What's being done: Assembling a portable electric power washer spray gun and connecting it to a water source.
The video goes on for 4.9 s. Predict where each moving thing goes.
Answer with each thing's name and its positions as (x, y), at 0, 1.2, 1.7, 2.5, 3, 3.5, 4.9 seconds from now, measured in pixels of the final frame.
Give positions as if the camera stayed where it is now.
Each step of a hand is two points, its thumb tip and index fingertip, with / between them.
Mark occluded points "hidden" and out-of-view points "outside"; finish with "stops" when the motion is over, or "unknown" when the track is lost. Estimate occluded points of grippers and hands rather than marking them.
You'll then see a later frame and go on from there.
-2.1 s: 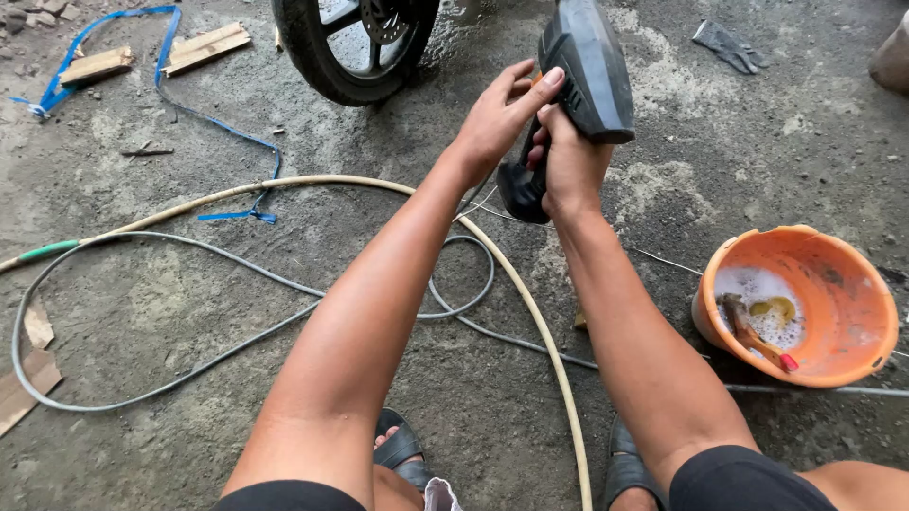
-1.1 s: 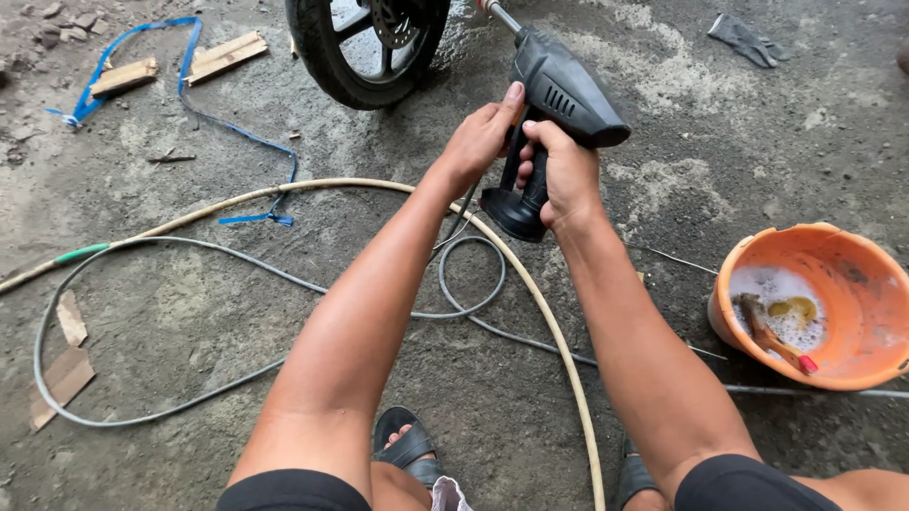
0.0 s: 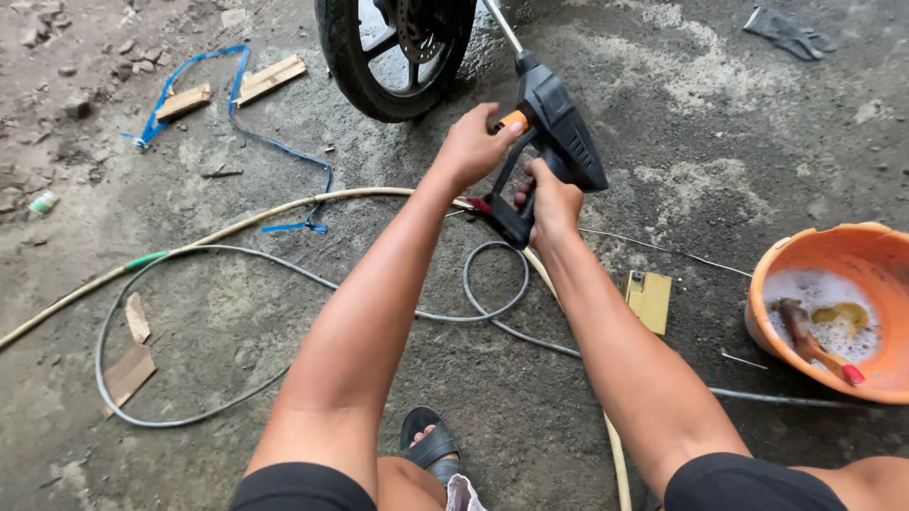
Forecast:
black power washer spray gun: (551, 136) (480, 173) (473, 170) (469, 162) (467, 160) (465, 157) (462, 144)
grey intake hose with orange connector: (494, 129) (421, 168) (417, 169) (415, 166) (412, 168) (410, 168) (402, 172)
left hand: (519, 125)/(493, 106) (413, 174)/(408, 172) (408, 177)/(404, 169) (410, 176)/(404, 163) (407, 178)/(402, 166) (406, 180)/(400, 166) (403, 184)/(396, 168)
right hand: (530, 163)/(530, 171) (459, 192)/(458, 200) (454, 194)/(451, 198) (453, 188)/(452, 197) (451, 188)/(451, 197) (450, 185)/(452, 196) (452, 175)/(455, 184)

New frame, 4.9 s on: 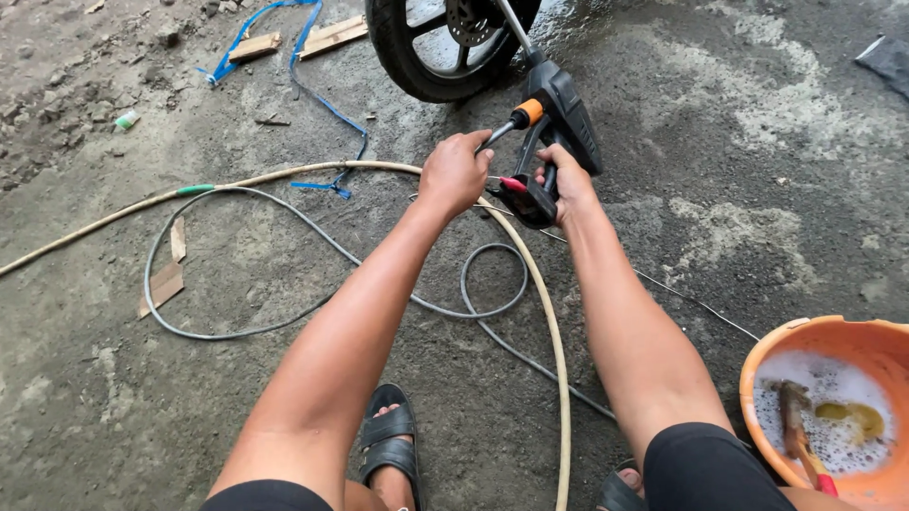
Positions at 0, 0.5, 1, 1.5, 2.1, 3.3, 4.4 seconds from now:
black power washer spray gun: (561, 119) (558, 118) (554, 114) (555, 112) (555, 113) (550, 117) (549, 147)
grey intake hose with orange connector: (493, 138) (490, 141) (487, 140) (487, 139) (486, 140) (486, 143) (497, 157)
left hand: (490, 152)/(486, 134) (488, 154)/(485, 137) (486, 152)/(482, 137) (484, 151)/(483, 140) (479, 152)/(482, 143) (477, 155)/(475, 151) (490, 164)/(488, 163)
right hand: (543, 151)/(544, 161) (542, 152)/(543, 160) (541, 149)/(542, 156) (541, 148)/(543, 156) (540, 149)/(541, 156) (536, 152)/(538, 159) (533, 176)/(535, 185)

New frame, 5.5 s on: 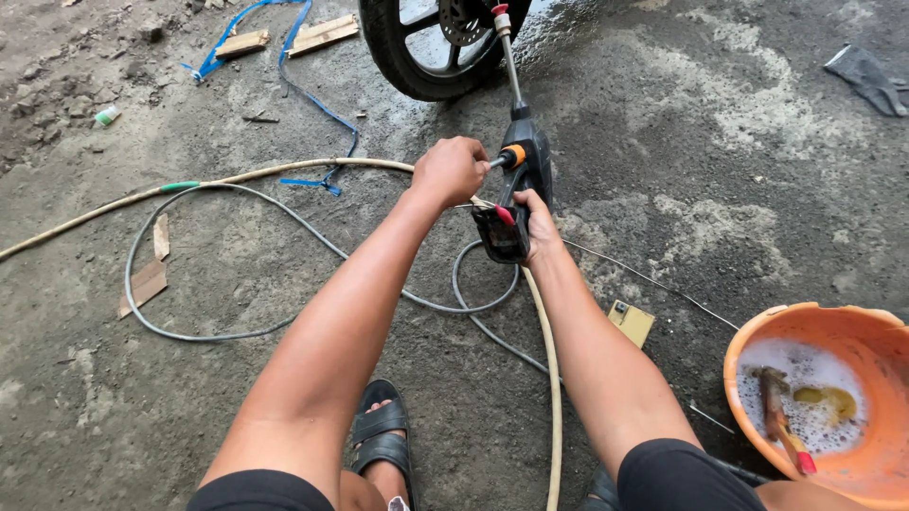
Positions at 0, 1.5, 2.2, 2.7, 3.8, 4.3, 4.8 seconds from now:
black power washer spray gun: (530, 162) (539, 171) (542, 171) (543, 171) (548, 171) stops
left hand: (486, 166)/(483, 164) (497, 180)/(495, 172) (498, 181)/(497, 173) (500, 182)/(498, 173) (498, 183)/(500, 175) (500, 182)/(502, 173) (500, 174)/(501, 171)
right hand: (517, 191)/(498, 198) (523, 200)/(503, 205) (525, 201)/(501, 207) (526, 200)/(503, 206) (530, 197)/(512, 206) stops

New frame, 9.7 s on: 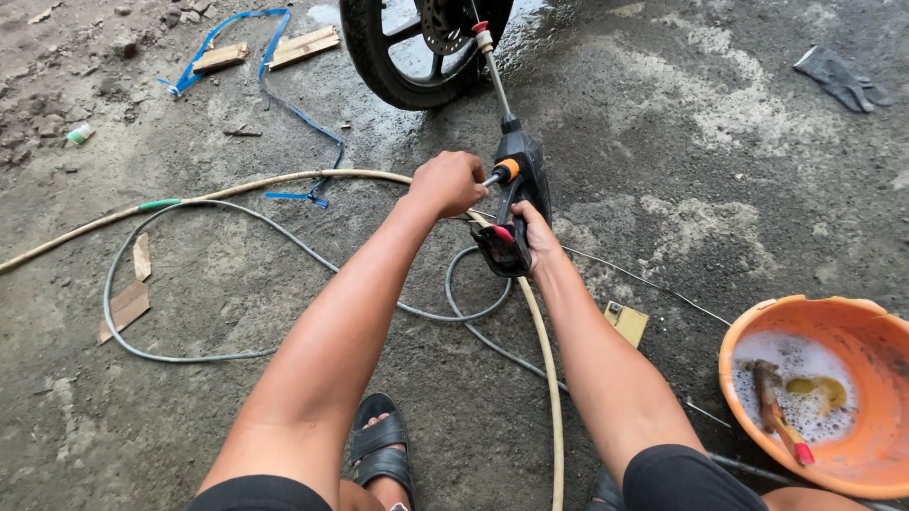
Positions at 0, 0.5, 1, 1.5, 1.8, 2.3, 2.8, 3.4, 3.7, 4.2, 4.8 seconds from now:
black power washer spray gun: (527, 172) (527, 172) (528, 173) (529, 171) (529, 171) (526, 168) (518, 161) (554, 119) (574, 88) (590, 74) (604, 81)
grey intake hose with orange connector: (487, 182) (489, 181) (489, 180) (490, 181) (490, 181) (484, 182) (469, 181) (475, 140) (488, 120) (512, 139) (533, 141)
left hand: (483, 194)/(477, 185) (484, 194)/(478, 185) (484, 192)/(480, 184) (483, 192)/(479, 184) (483, 192)/(478, 184) (479, 194)/(475, 186) (462, 196)/(458, 184) (468, 153)/(466, 142) (485, 135)/(486, 118) (521, 128)/(521, 121) (541, 105)/(545, 123)
right hand: (513, 204)/(504, 216) (513, 204)/(504, 215) (513, 204)/(497, 212) (515, 203)/(500, 215) (514, 202)/(503, 213) (513, 201)/(509, 216) (507, 196)/(511, 209) (527, 154)/(530, 162) (541, 105)/(539, 111) (550, 104)/(552, 118) (567, 108)/(570, 122)

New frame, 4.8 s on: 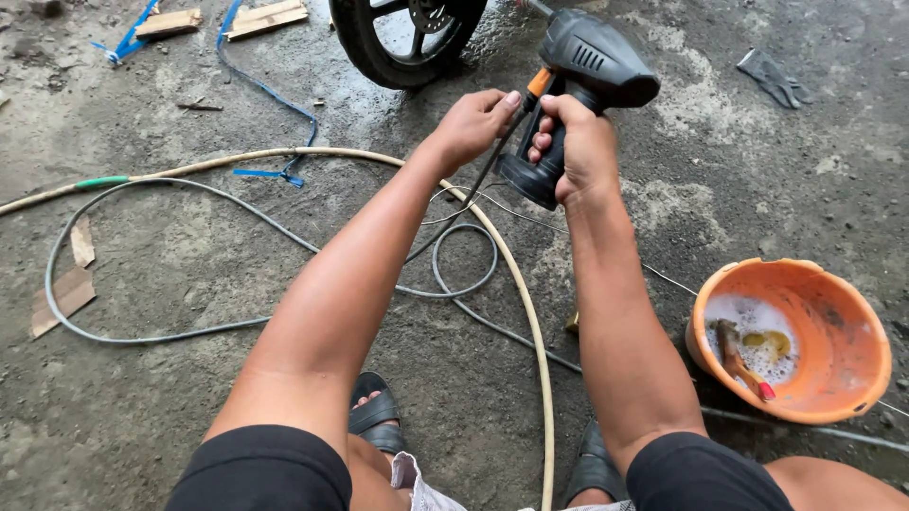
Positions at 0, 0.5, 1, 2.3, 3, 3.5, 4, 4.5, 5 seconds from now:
black power washer spray gun: (585, 74) (596, 76) (600, 69) (865, 68) (777, 81) (692, 53) (633, 59) (631, 71) (610, 79)
grey intake hose with orange connector: (508, 131) (502, 136) (496, 129) (495, 117) (511, 151) (564, 101) (548, 105) (534, 121) (522, 134)
left hand: (518, 95)/(519, 114) (515, 101)/(516, 123) (497, 131)/(498, 143) (475, 132)/(470, 134) (494, 137)/(493, 128) (563, 83)/(569, 99) (566, 62)/(580, 90) (537, 81)/(551, 116) (529, 68)/(538, 122)
right hand: (549, 98)/(551, 113) (561, 92)/(552, 99) (566, 87)/(562, 99) (817, 66)/(804, 84) (737, 85)/(732, 98) (648, 76)/(640, 95) (590, 91)/(592, 98) (590, 105)/(591, 116) (575, 112)/(575, 126)

